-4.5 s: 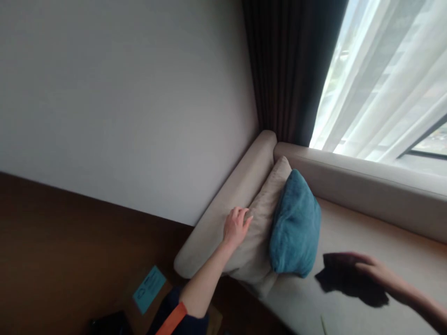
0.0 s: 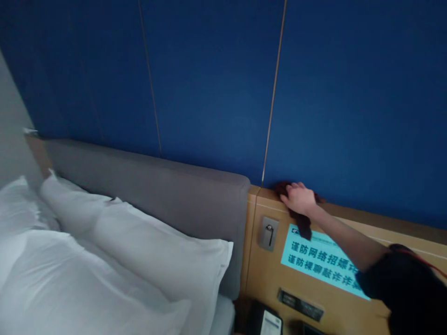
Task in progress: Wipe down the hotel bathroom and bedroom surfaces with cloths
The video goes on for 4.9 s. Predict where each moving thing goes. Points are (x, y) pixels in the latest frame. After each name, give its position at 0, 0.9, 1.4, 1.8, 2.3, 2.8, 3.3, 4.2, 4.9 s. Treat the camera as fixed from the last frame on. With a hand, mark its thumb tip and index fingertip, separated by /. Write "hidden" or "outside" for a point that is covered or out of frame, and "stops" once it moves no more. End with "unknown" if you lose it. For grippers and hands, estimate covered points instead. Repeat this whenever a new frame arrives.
dark brown cloth: (297, 205) (152, 149) (259, 178) outside outside outside (268, 319) outside outside
black corded telephone: (265, 323) (265, 323) (265, 323) (265, 323) (265, 323) outside outside outside outside
right hand: (283, 195)/(288, 194) (288, 222)/(284, 202) (288, 216)/(287, 192) outside/(301, 330) outside outside (268, 326)/(263, 314) outside outside

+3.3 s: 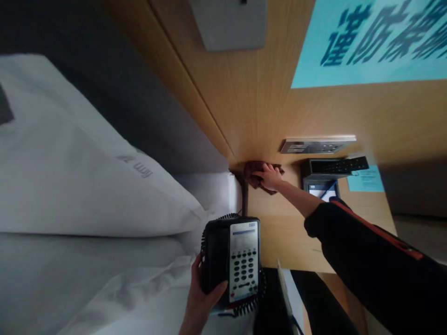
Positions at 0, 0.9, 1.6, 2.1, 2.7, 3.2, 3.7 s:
dark brown cloth: (261, 175) (330, 248) (330, 248) (330, 248) (344, 246) (348, 245) (400, 239)
black corded telephone: (233, 262) (275, 334) (273, 191) (283, 184) stops
black remote control: (348, 166) (348, 166) (348, 166) (338, 163) (309, 172) (334, 161) (323, 183)
black notepad holder with pen: (321, 182) (321, 182) (321, 182) (321, 182) (321, 182) (321, 182) (323, 204)
left hand: (224, 277)/(204, 254) outside/(241, 295) (265, 194)/(254, 184) (337, 168)/(329, 151) (309, 177)/(306, 169) (340, 164)/(339, 159) (328, 191)/(334, 183)
right hand: (263, 179)/(255, 173) (263, 254)/(261, 254) (315, 206)/(311, 196) (359, 162)/(348, 155) (349, 263)/(335, 246) (346, 261)/(334, 245) (385, 252)/(380, 240)

